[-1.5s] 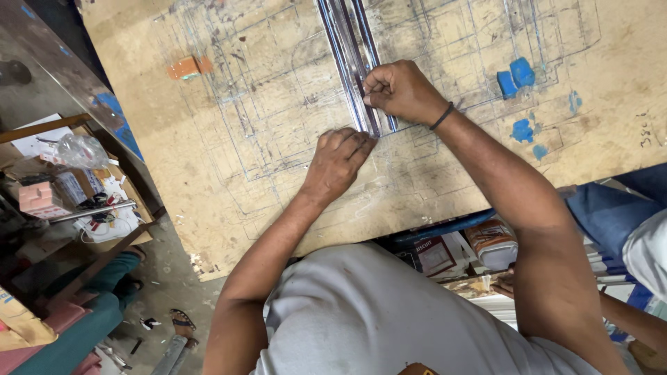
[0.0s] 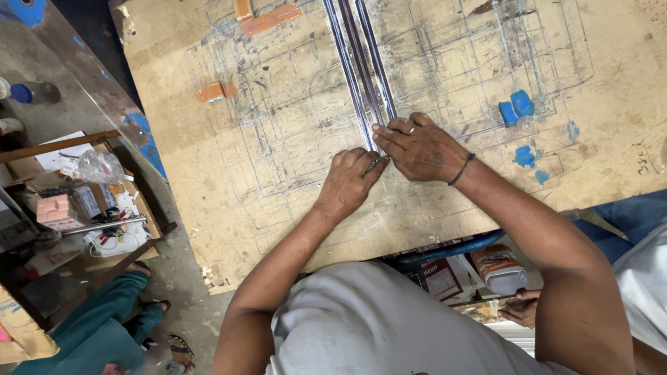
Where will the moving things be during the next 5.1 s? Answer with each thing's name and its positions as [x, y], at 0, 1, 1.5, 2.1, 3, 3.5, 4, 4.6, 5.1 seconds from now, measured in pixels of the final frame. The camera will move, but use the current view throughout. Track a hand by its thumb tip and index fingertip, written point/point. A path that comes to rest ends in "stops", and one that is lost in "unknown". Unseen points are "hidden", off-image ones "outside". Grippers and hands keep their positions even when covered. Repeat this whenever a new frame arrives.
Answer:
right hand: [396, 154]/[380, 137] [381, 115]/[363, 93] [376, 108]/[360, 85] [377, 109]/[360, 86] [356, 43]/[343, 20] [356, 42]/[341, 17] [355, 38]/[340, 9] stops

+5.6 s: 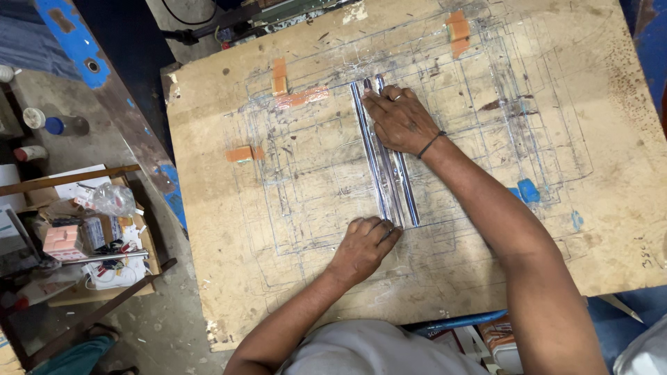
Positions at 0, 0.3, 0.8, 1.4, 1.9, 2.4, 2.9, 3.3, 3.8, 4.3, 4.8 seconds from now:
left hand: [384, 245]/[399, 231] [384, 245]/[398, 231] [386, 244]/[400, 230] [388, 242]/[402, 227] [349, 182]/[360, 183] [350, 114]/[365, 92] [356, 108]/[370, 95] [364, 182]/[379, 176] [346, 180]/[355, 157] [345, 176]/[352, 150] [345, 177]/[353, 148]
right hand: [380, 121]/[368, 98] [379, 120]/[368, 97] [377, 113]/[367, 93] [372, 78]/[373, 29] [399, 216]/[405, 168] [383, 107]/[384, 65] [392, 106]/[376, 65] [418, 205]/[397, 186] [400, 130]/[379, 101] [404, 206]/[384, 179] [380, 105]/[374, 83]

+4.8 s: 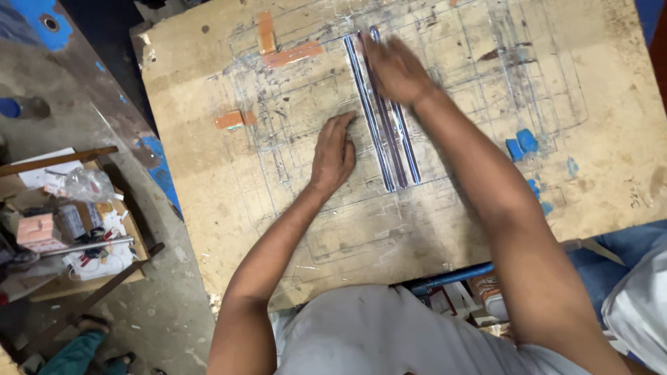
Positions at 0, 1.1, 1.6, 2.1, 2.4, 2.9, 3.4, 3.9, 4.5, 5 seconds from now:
left hand: [344, 142]/[351, 111] [374, 143]/[385, 121] [394, 220]/[396, 181] [355, 281]/[377, 248] [308, 285]/[328, 254] [291, 262]/[311, 242] [290, 260]/[304, 240] [290, 263]/[302, 244] [292, 262]/[305, 241] [288, 265]/[301, 245]
right hand: [376, 65]/[368, 41] [458, 225]/[455, 202] [473, 216]/[481, 195] [422, 239]/[435, 221] [333, 290]/[340, 286] [293, 338]/[289, 344] outside outside outside outside

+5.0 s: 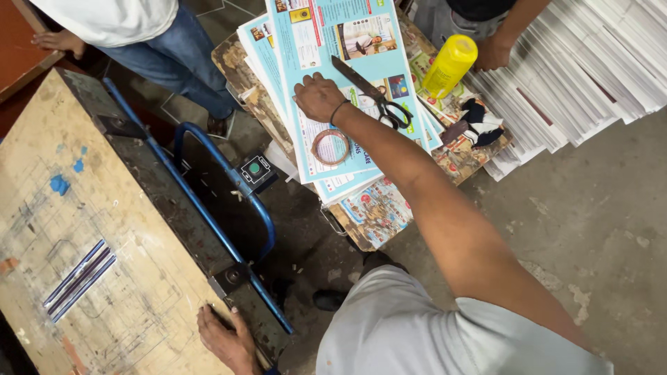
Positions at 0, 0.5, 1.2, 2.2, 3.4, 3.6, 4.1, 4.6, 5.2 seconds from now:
white plastic bottle: [308, 104] hidden hidden outside outside stops
left hand: [234, 309]/[206, 306] [236, 308]/[207, 304] [275, 296]/[238, 308] outside outside outside outside outside outside
right hand: [291, 100]/[300, 94] [319, 123]/[290, 87] [309, 115]/[284, 82] outside outside outside outside outside outside

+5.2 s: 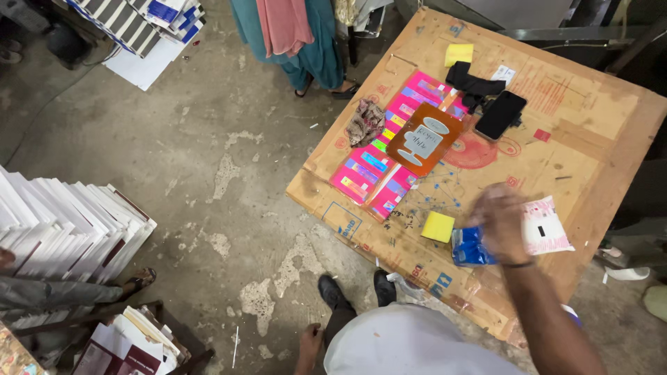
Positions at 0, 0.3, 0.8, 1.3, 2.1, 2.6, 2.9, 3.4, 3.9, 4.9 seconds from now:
left hand: [327, 315]/[324, 308] [324, 332]/[319, 329] [299, 289]/[302, 282] [256, 302]/[273, 306] [229, 325]/[245, 331] [232, 308]/[238, 314] [189, 316]/[200, 309] outside outside outside
right hand: [485, 194]/[485, 196] [458, 177]/[456, 197] [310, 294]/[315, 294] [292, 338]/[292, 326] [257, 357]/[248, 346] [242, 294]/[244, 286] [204, 246]/[210, 238] [164, 340]/[165, 332] outside outside

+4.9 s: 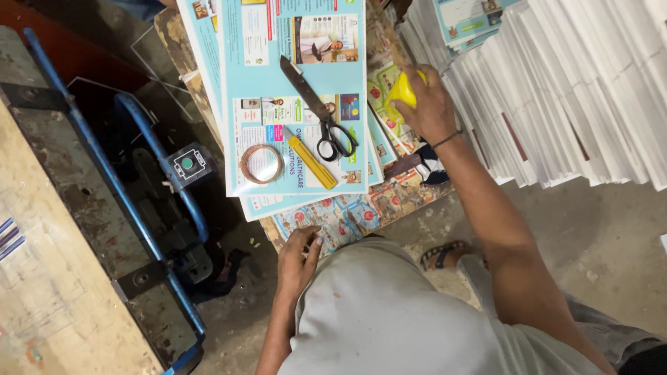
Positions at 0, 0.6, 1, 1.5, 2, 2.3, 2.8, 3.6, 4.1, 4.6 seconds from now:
yellow bottle: [406, 90] [424, 276] outside outside outside outside outside hidden hidden hidden
left hand: [320, 239]/[318, 226] [330, 259]/[330, 255] [345, 298]/[346, 293] outside outside outside outside [313, 352]/[319, 343] [263, 278]/[266, 265] [272, 187]/[271, 172]
right hand: [394, 105]/[405, 66] [413, 287]/[452, 280] outside outside outside outside outside outside [320, 326]/[322, 319] [398, 189]/[385, 176]

